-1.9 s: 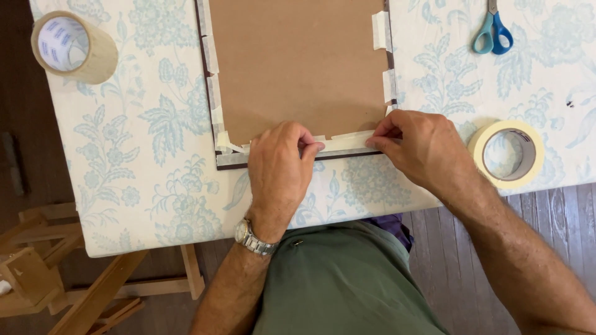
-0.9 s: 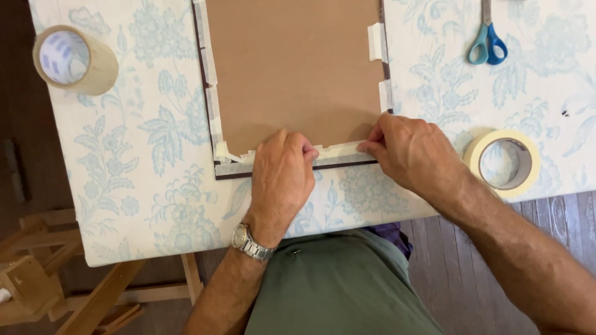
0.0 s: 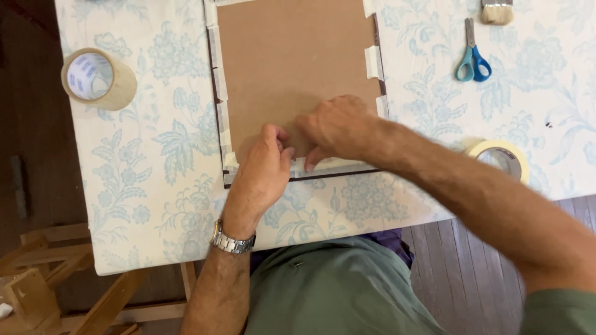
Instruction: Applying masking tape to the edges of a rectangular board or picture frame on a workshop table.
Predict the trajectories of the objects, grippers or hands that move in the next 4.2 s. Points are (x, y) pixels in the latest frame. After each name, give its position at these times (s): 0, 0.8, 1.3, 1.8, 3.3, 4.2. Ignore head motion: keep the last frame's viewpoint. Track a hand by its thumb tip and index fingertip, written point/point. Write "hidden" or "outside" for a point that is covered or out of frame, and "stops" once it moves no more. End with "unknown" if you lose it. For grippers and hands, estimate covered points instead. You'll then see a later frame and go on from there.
cream masking tape roll: (496, 167) (473, 172) (370, 213) (376, 215) (462, 168) (462, 168)
left hand: (291, 149)/(285, 137) (317, 189)/(308, 171) (360, 222)/(354, 220) (339, 265)/(318, 218) (258, 217)/(261, 196) (245, 171)/(233, 163)
right hand: (311, 172)/(316, 137) (450, 205)/(460, 192) (367, 242)/(370, 194) (352, 244)/(347, 231) (297, 213)/(290, 210) (287, 166)/(301, 168)

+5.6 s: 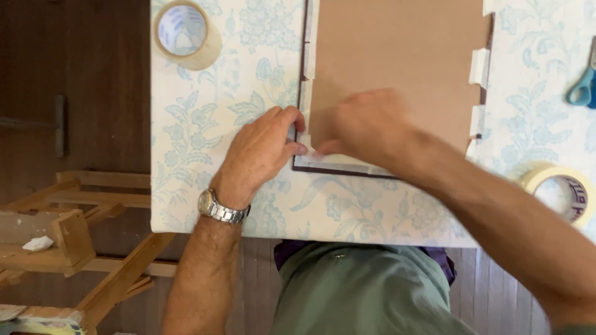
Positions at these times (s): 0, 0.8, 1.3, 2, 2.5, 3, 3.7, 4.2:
picture frame with brown backing board: (395, 71) (395, 71) (395, 71) (396, 79) (441, 71) (509, 59) (396, 86) (393, 92)
left hand: (300, 151)/(301, 131) (305, 161)/(304, 136) (300, 150)/(303, 135) (381, 185)/(374, 186) (382, 184)/(355, 192) (380, 112)/(335, 65) (388, 196)/(390, 162) (385, 203)/(383, 169)
right hand: (325, 157)/(348, 141) (380, 164)/(407, 145) (385, 143)/(403, 133) outside unknown

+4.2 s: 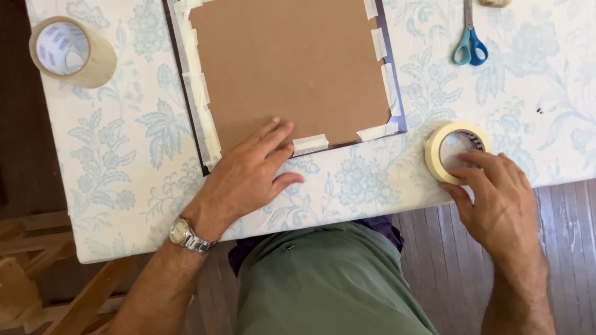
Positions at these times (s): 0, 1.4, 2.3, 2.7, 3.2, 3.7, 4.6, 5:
cream masking tape roll: (458, 153) (369, 208) (499, 151) (504, 136) stops
left hand: (303, 180)/(295, 147) (281, 212)/(233, 163) (291, 180)/(300, 145) (354, 193)/(380, 154) (344, 198)/(376, 150) (345, 182)/(337, 172) (346, 146)/(336, 138) (343, 145)/(333, 139)
right hand: (446, 186)/(457, 173) (341, 228)/(340, 222) (428, 164)/(466, 183) (362, 193)/(370, 181) (362, 197)/(366, 175) (363, 180)/(360, 179) (359, 141)/(370, 136) (357, 142)/(369, 138)

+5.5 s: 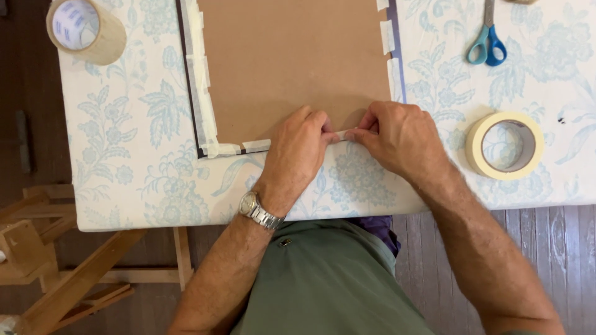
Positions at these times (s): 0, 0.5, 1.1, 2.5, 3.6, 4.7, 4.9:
cream masking tape roll: (505, 145) (505, 145) (505, 145) (315, 153) (331, 194) (343, 194) (345, 198)
left hand: (338, 137)/(326, 135) (337, 134)/(325, 127) (291, 134)/(291, 114) (286, 164)/(286, 117) (314, 195)/(309, 192) (306, 228)/(295, 213) (304, 218)/(299, 219)
right hand: (353, 135)/(365, 134) (350, 130)/(367, 134) (329, 147)/(347, 121) (335, 198)/(330, 186) (319, 234)/(331, 179) (310, 221)/(311, 212) (314, 222)/(308, 219)

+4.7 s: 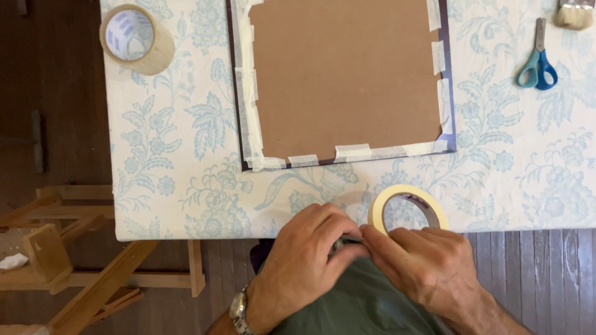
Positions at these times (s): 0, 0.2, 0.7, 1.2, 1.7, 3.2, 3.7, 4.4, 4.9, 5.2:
cream masking tape roll: (408, 217) (417, 223) (536, 158) (527, 165) stops
left hand: (370, 251)/(357, 234) (363, 238)/(359, 240) (293, 191)/(263, 133) (341, 213)/(345, 170) (330, 160)/(317, 153) (288, 138)/(276, 120) (301, 153)/(289, 133) (300, 157)/(293, 136) (276, 150)/(277, 138) (211, 172)/(204, 163)
right hand: (368, 241)/(368, 232) (377, 244)/(370, 240) (488, 201)/(472, 160) (354, 207)/(359, 206) (342, 161)/(359, 155) (303, 161)/(317, 140) (375, 150)/(404, 137) (331, 145)/(344, 132) (424, 129)/(471, 127) (492, 210)/(511, 186)

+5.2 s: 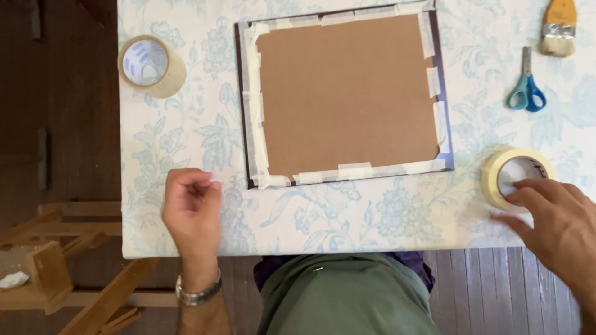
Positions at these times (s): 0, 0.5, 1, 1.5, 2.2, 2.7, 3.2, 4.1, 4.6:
cream masking tape roll: (519, 180) (489, 186) (389, 205) (400, 225) (423, 250) (485, 159) (488, 173) (494, 200) (494, 200)
left hand: (220, 187)/(214, 178) (273, 201)/(285, 176) (361, 211)/(356, 168) (368, 247)/(374, 244) (259, 173)/(273, 169) (311, 209)/(308, 205) (305, 222)/(306, 217) (288, 184)/(279, 174) (256, 178)/(247, 169)
right hand: (494, 223)/(511, 200) (467, 210)/(482, 199) (400, 233)/(400, 214) (381, 256)/(367, 226) (388, 285)/(371, 274) (457, 184)/(489, 139) unknown

